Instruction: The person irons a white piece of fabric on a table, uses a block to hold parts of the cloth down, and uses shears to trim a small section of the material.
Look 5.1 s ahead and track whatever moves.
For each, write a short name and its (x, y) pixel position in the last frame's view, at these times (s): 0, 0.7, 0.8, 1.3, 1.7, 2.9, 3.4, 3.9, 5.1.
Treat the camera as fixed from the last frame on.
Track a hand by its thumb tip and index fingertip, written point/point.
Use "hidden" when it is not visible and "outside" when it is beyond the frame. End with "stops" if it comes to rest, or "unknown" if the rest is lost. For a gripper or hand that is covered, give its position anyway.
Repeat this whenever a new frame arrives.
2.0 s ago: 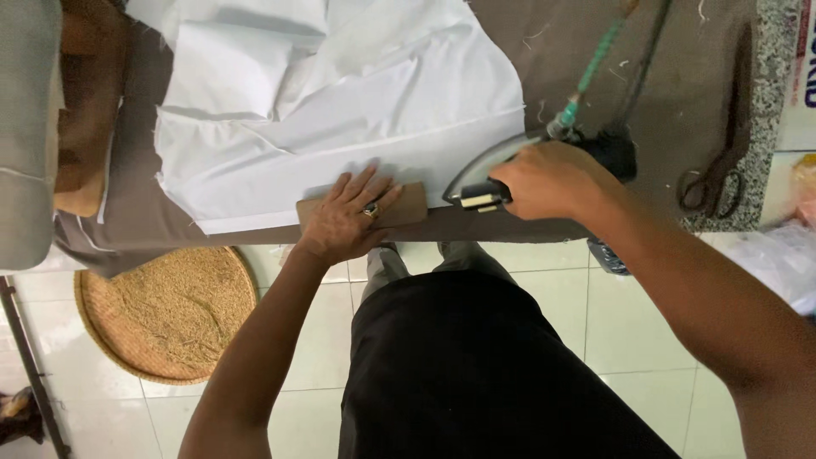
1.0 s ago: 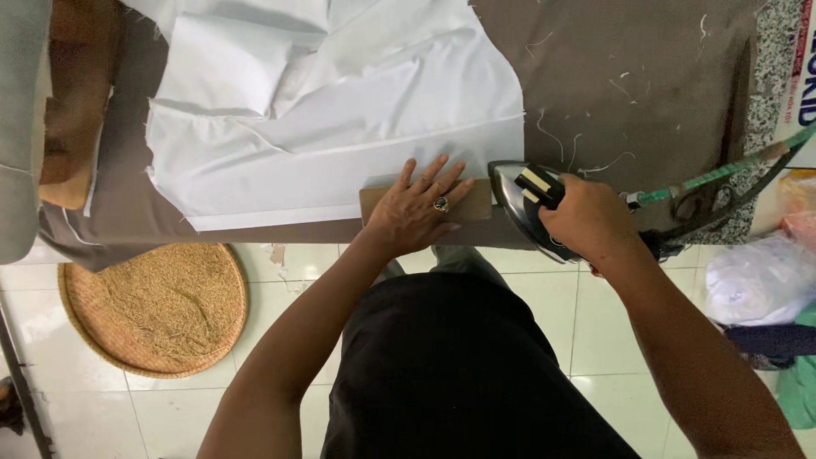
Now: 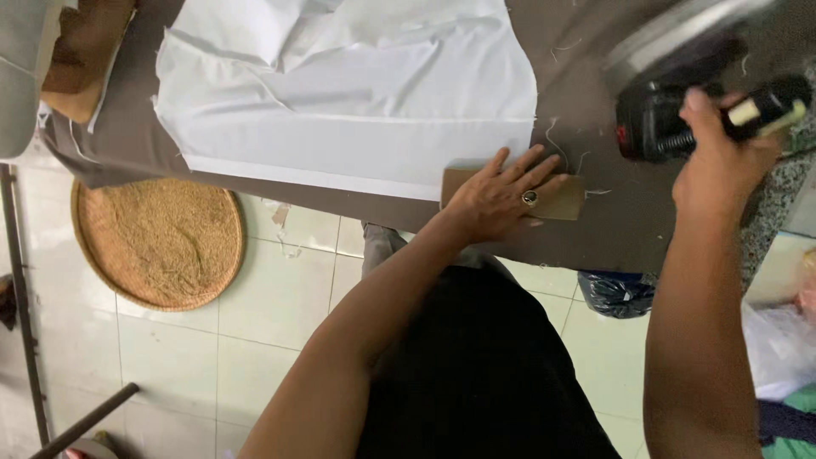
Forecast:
steam iron with black handle: (699, 83) (17, 159) stops
wooden pressing block: (513, 194) (458, 203) (386, 194) outside outside outside stops
white fabric piece: (351, 89) (351, 89) (351, 89) (292, 66) (281, 66) (304, 79) (417, 108) (402, 101) (479, 165)
left hand: (541, 223)/(565, 176) (502, 234)/(528, 189) (445, 223)/(466, 175) (122, 145)/(93, 121) (117, 85)/(85, 60) (255, 172)/(347, 185) (55, 114)/(84, 108) (239, 124)/(256, 144) (366, 216)/(386, 233)
right hand: (700, 96)/(726, 107) (687, 174)/(720, 169) (658, 206)/(683, 204) (421, 197)/(428, 190) (411, 198)/(416, 192) (368, 111)/(369, 102) (652, 188)/(638, 139) (525, 261)/(533, 262) unknown

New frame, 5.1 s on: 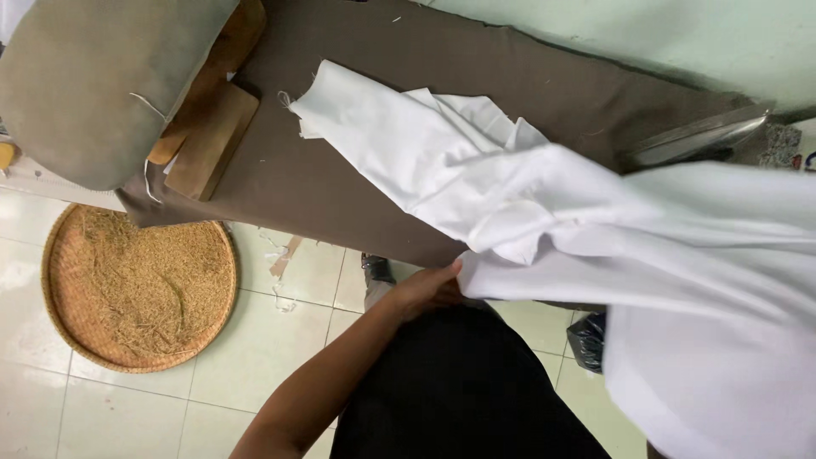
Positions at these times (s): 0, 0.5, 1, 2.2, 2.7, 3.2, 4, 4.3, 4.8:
white fabric piece: (574, 217) (560, 221) (627, 44) (464, 117) (470, 118) (458, 143) (461, 145) (460, 149) (461, 155)
left hand: (464, 258)/(461, 277) (335, 182)/(339, 179) outside (261, 68)/(254, 82) (299, 135)/(287, 147) (300, 182)/(286, 202) (331, 172)/(308, 142) (330, 178)/(305, 151) (423, 252)/(406, 215)

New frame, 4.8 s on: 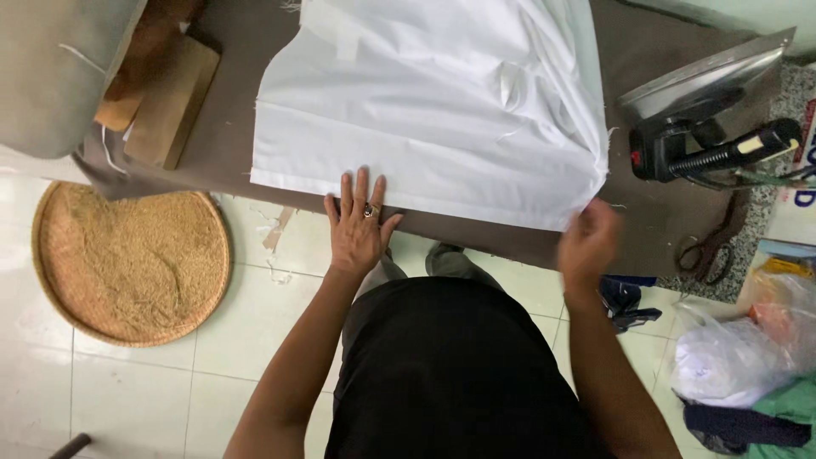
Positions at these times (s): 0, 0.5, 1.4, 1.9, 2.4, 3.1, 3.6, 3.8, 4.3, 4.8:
steam iron with black handle: (705, 117) (705, 117) (705, 117) (705, 117) (703, 125) (470, 221) (340, 183) (305, 177) (268, 165) (246, 165)
white fabric piece: (440, 108) (441, 116) (450, 102) (433, 81) stops
left hand: (403, 217)/(383, 177) (413, 160)/(399, 118) (394, 109)/(409, 67) (375, 166)/(362, 125) (435, 229)/(430, 184) (379, 201)/(353, 162) (305, 189)/(264, 159) (296, 189)/(255, 164) (268, 197)/(237, 177) (327, 251)/(318, 243)
right hand: (580, 213)/(591, 204) (627, 169)/(627, 176) (549, 180)/(582, 160) (521, 212)/(567, 188) (689, 141)/(705, 144) (446, 224)/(490, 224) (314, 171)/(360, 166) (278, 163)/(325, 156) (232, 147)/(282, 134) (209, 155)/(259, 141)

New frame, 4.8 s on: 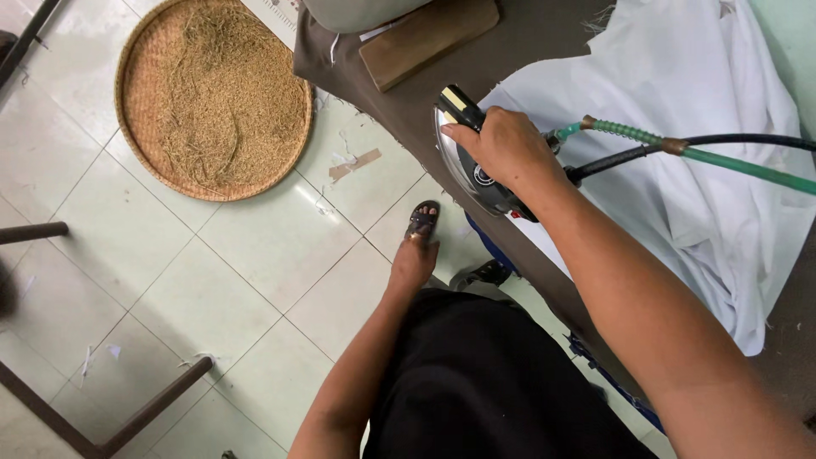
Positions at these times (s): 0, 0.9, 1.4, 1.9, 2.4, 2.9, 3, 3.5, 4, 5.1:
steam iron with black handle: (491, 159) (475, 169) (481, 178) (487, 194) (479, 180) (468, 164) (467, 165) (476, 182) (490, 185) (498, 154)
left hand: (437, 243)/(430, 229) (404, 142)/(375, 132) (407, 86)/(398, 51) (428, 54)/(431, 39) (445, 70)/(427, 39) (446, 77)/(427, 42) (444, 78)/(426, 44) (458, 65)/(458, 18) (536, 82)/(535, 67) (435, 162)/(457, 122)
right hand: (454, 123)/(489, 134) (433, 132)/(481, 151) (444, 139)/(487, 157) (450, 164)/(498, 171) (437, 151)/(487, 159) (424, 140)/(473, 148) (423, 137)/(469, 145) (433, 155)/(474, 165) (469, 157)/(501, 189) (485, 102)/(517, 134)

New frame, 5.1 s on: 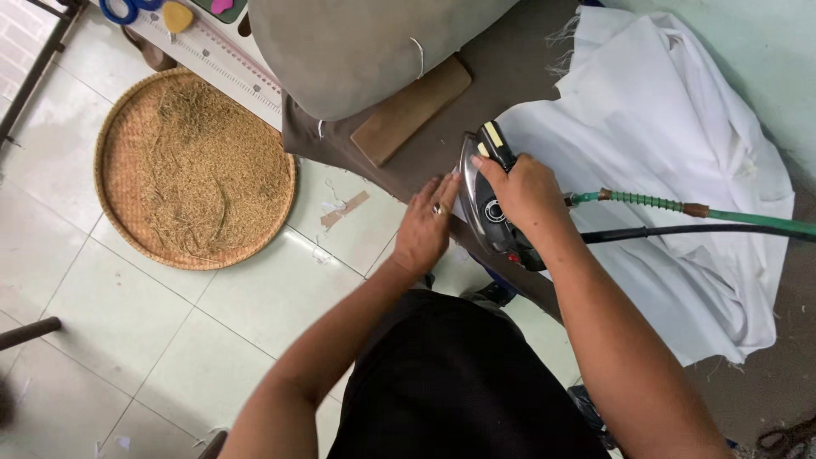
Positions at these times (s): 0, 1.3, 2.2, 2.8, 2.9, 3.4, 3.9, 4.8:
steam iron with black handle: (504, 201) (481, 203) (501, 219) (553, 264) (561, 269) (581, 289) (586, 291) (538, 244)
wooden pressing block: (411, 110) (411, 110) (437, 125) (436, 165) (439, 172) (460, 199) (448, 183) (416, 156)
left hand: (440, 212)/(457, 174) (417, 218)/(411, 185) (439, 142)/(442, 116) (437, 167)/(450, 165) (433, 175)/(453, 178) (458, 206)/(469, 211) (445, 184)/(456, 191) (417, 152)/(420, 153)
right hand: (482, 155)/(515, 175) (448, 162)/(477, 176) (444, 211)/(470, 205) (512, 265)/(536, 253) (522, 267)/(545, 258) (550, 279)/(575, 280) (556, 276)/(581, 277) (496, 236)/(526, 228)

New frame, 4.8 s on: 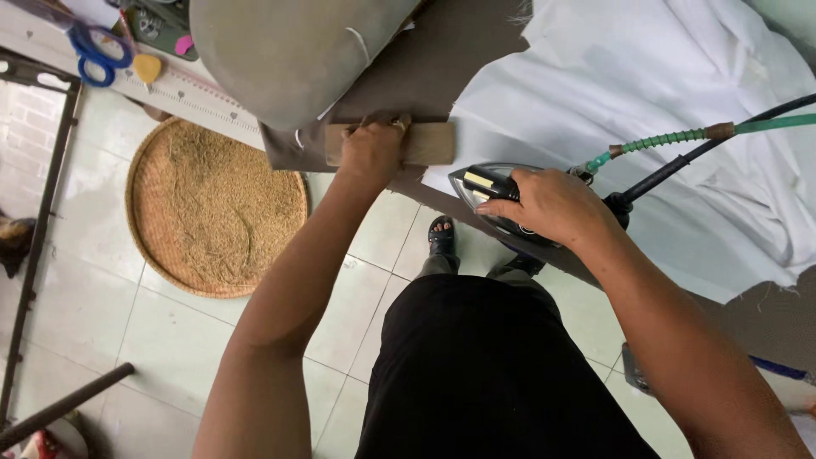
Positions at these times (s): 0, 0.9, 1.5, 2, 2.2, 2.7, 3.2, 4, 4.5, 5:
steam iron with black handle: (529, 204) (497, 199) (583, 207) (606, 217) (609, 221) (617, 234) (635, 237) (712, 261) (742, 287) (761, 303)
wooden pressing block: (390, 144) (389, 138) (398, 135) (405, 135) (401, 135) (451, 177) (486, 192) (547, 209) (589, 232) (595, 242)
left hand: (391, 140)/(395, 140) (378, 133)/(385, 136) (392, 140)/(394, 144) (403, 144)/(404, 135) (404, 158)/(404, 126) (442, 200)/(465, 171) (482, 213)/(506, 183) (532, 231)/(560, 196) (576, 242)/(601, 223) (575, 244)/(610, 221)
right hand: (482, 206)/(516, 190) (443, 199)/(479, 182) (536, 201)/(571, 193) (567, 202)/(596, 191) (566, 214)/(593, 200) (574, 235)/(601, 224) (587, 229)/(623, 231) (667, 238)/(697, 245) (722, 262)/(745, 264) (729, 280)/(772, 296)

